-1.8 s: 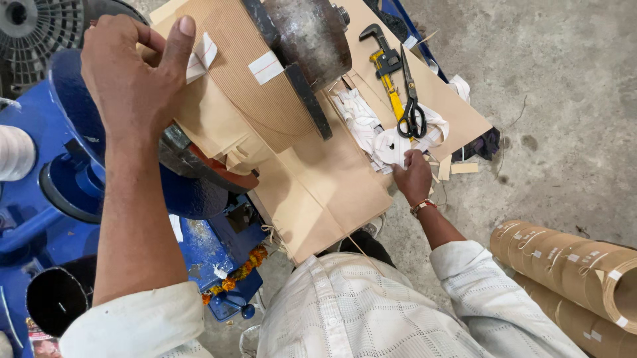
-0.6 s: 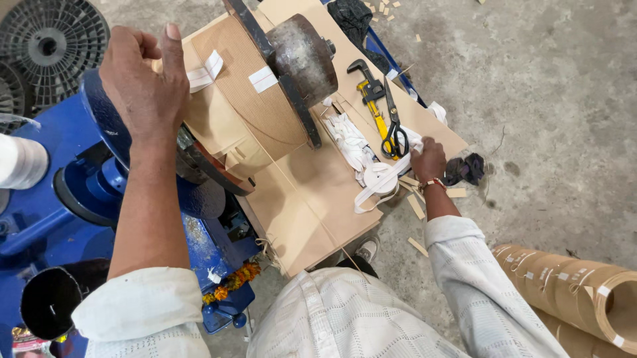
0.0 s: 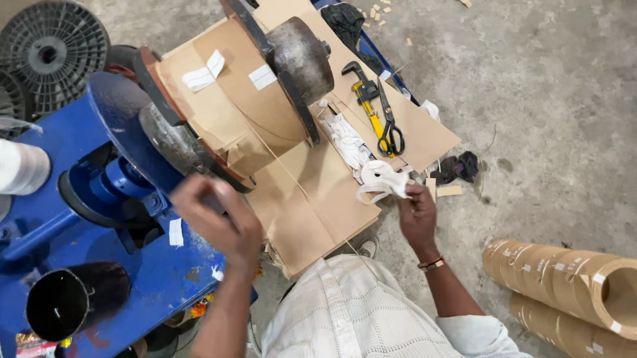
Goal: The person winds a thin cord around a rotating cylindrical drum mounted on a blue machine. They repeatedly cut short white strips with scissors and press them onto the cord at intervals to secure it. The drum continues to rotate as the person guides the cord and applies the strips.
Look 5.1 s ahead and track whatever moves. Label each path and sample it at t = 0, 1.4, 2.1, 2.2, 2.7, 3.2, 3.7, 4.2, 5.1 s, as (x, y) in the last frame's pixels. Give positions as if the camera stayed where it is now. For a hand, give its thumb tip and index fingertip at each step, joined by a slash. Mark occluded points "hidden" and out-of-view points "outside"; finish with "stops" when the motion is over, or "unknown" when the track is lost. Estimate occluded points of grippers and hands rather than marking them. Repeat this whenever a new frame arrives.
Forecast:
large black-handled scissors: (388, 122) (383, 129) (335, 267) (318, 251) (349, 221) (404, 71) (422, 124) (442, 153) (401, 230)
left hand: (222, 175)/(210, 171) (238, 289)/(240, 272) (232, 257)/(232, 235) (233, 260)/(231, 239) (229, 272)/(226, 255) (263, 202)/(286, 207) (289, 216)/(294, 224) (298, 233)/(306, 223) (314, 232)/(323, 178)
right hand: (397, 194)/(400, 189) (379, 142)/(388, 122) (402, 274)/(356, 262) (387, 267)/(340, 246) (363, 230)/(374, 225) (427, 95)/(404, 115) (525, 138)/(431, 153) (500, 187)/(449, 182) (446, 271)/(428, 241)

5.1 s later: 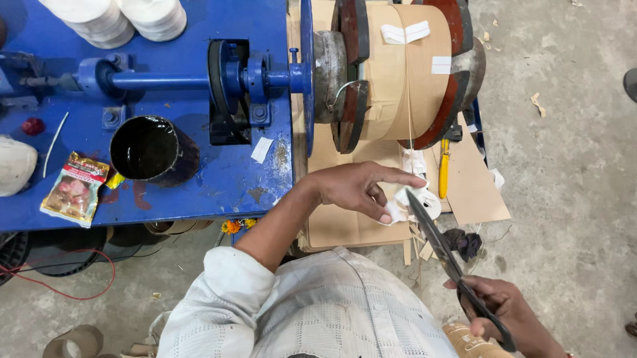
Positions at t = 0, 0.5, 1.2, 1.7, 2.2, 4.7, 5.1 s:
large black-handled scissors: (450, 264) (451, 251) (490, 257) (510, 217) (495, 223) hidden (452, 180)
left hand: (391, 222)/(423, 182) (403, 202)/(405, 191) (428, 224)/(422, 226) (398, 189)/(406, 213) (388, 189)/(397, 207) (235, 206)/(212, 185) (340, 244)/(342, 231)
right hand: (473, 319)/(454, 287) (506, 303)/(432, 269) (567, 314)/(490, 281) (583, 283)/(501, 247) (596, 287)/(477, 264) unknown

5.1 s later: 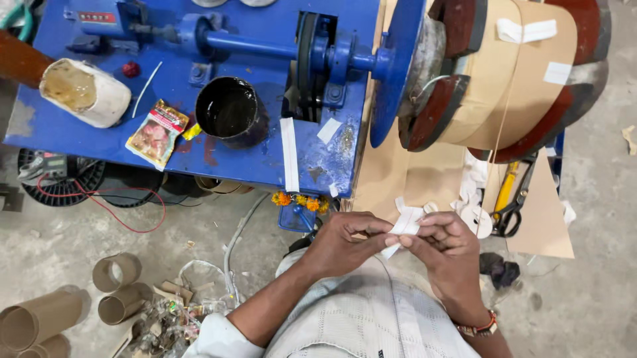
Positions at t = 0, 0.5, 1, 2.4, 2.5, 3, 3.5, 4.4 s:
short white tape strip: hidden (370, 196) (326, 166) stops
short white tape strip: hidden (419, 224) (427, 225) (437, 250) (444, 243) (446, 246) (442, 248) (457, 219)
left hand: (393, 242)/(396, 230) (353, 193)/(358, 187) (340, 191)/(335, 170) (422, 274)/(448, 263) (433, 270)/(442, 261) (438, 250)/(442, 244) (437, 252)/(435, 244) (457, 215)/(447, 222)
right hand: (408, 239)/(420, 223) (430, 238)/(438, 226) (426, 247)/(440, 219) (455, 234)/(455, 227) (453, 233)/(452, 228) (447, 250)/(441, 241) (436, 266)/(439, 253) (471, 224)/(468, 221)

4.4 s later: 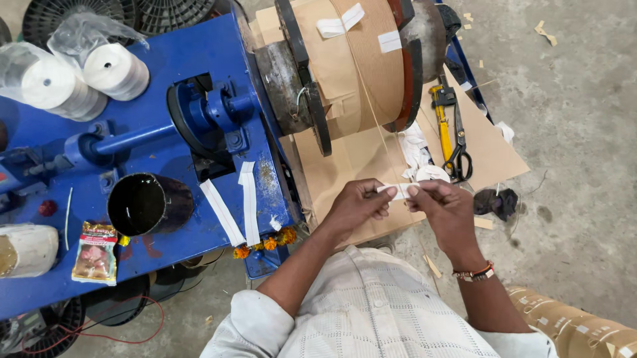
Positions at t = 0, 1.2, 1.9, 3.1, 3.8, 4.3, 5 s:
short white tape strip: (398, 191) (346, 48) (351, 45) (340, 29) stops
thin tan cord: (386, 149) hidden (362, 108) (359, 93) (355, 78) stops
left hand: (395, 188)/(394, 197) (330, 47)/(322, 52) (327, 48)/(321, 32) (324, 83)/(327, 67) (309, 79)/(307, 74) (300, 111)/(306, 93) (308, 92)/(318, 74)
right hand: (412, 190)/(410, 188) (358, 36)/(366, 47) (367, 125)/(366, 120) (349, 151)/(335, 120) (334, 131)/(328, 107) (336, 136)/(328, 114) (334, 130)/(330, 87)

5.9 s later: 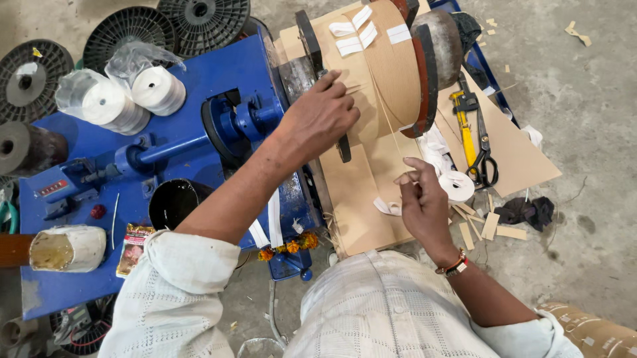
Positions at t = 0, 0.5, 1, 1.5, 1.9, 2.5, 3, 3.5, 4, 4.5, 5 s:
cord-wound cylindrical drum: (368, 72) (369, 73) (374, 74) (372, 69) (375, 70) (382, 67) (372, 74) stops
short white tape strip: (275, 219) (275, 219) (275, 219) (275, 219) (275, 219) (275, 219) (275, 219) (269, 202) (324, 224) (362, 228) (360, 233)
short white tape strip: (357, 42) (357, 42) (338, 27) hidden hidden hidden hidden hidden hidden hidden hidden
thin tan cord: (398, 149) (395, 151) (394, 155) (392, 145) (393, 151) (399, 135) (398, 150) stops
left hand: (341, 119)/(342, 119) (298, 121)/(264, 92) (280, 86)/(266, 58) (297, 130)/(278, 101) (282, 52)/(272, 43) (302, 92)/(275, 60) (254, 203)/(249, 193) (254, 231)/(251, 218) (332, 248)/(328, 228) (358, 253)/(364, 253) (357, 252)/(372, 244)
right hand: (402, 177)/(406, 159) (405, 179)/(402, 169) (403, 184)/(396, 174) (399, 168)/(392, 159) (399, 173)/(393, 165) (406, 157)/(398, 150) (351, 217)/(349, 202) (290, 236)/(282, 234) (342, 209)/(341, 201) (382, 204)/(379, 198) (383, 253)/(376, 245)

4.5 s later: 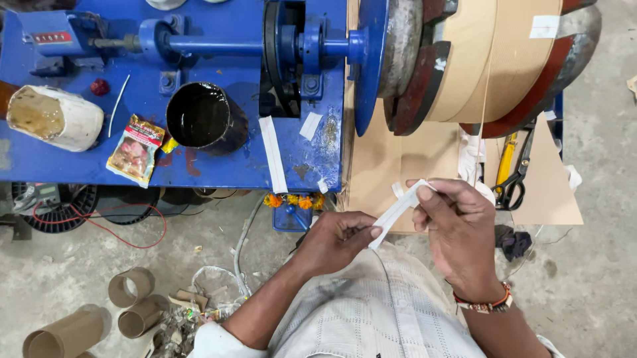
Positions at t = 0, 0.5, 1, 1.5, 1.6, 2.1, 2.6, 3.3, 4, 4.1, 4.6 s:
short white tape strip: (398, 211) (396, 216) (395, 219) (444, 219) (488, 194) (455, 154) (480, 50) (474, 35) (475, 36) (477, 32) (475, 27)
thin tan cord: (480, 144) (480, 144) (480, 144) (480, 144) (480, 144) (480, 144) (484, 100) (481, 108) (463, 125) (463, 125) (451, 143)
left hand: (377, 232)/(381, 234) (381, 233)/(397, 229) (388, 231)/(401, 230) (417, 214)/(419, 198) (430, 194)/(434, 173) (441, 149)/(430, 149) (458, 44)/(445, 45) (451, 30)/(435, 32) (477, 41)/(446, 25) (483, 42)/(448, 24) (499, 38)/(454, 1)
right hand: (427, 194)/(426, 186) (407, 242)/(405, 233) (393, 253)/(394, 243) (458, 218)/(454, 214) (494, 197)/(492, 196) (464, 152)/(457, 151) (453, 134)/(446, 128) (452, 144)/(446, 136) (438, 158)/(444, 139) (438, 160)/(445, 141) (432, 185)/(436, 171)

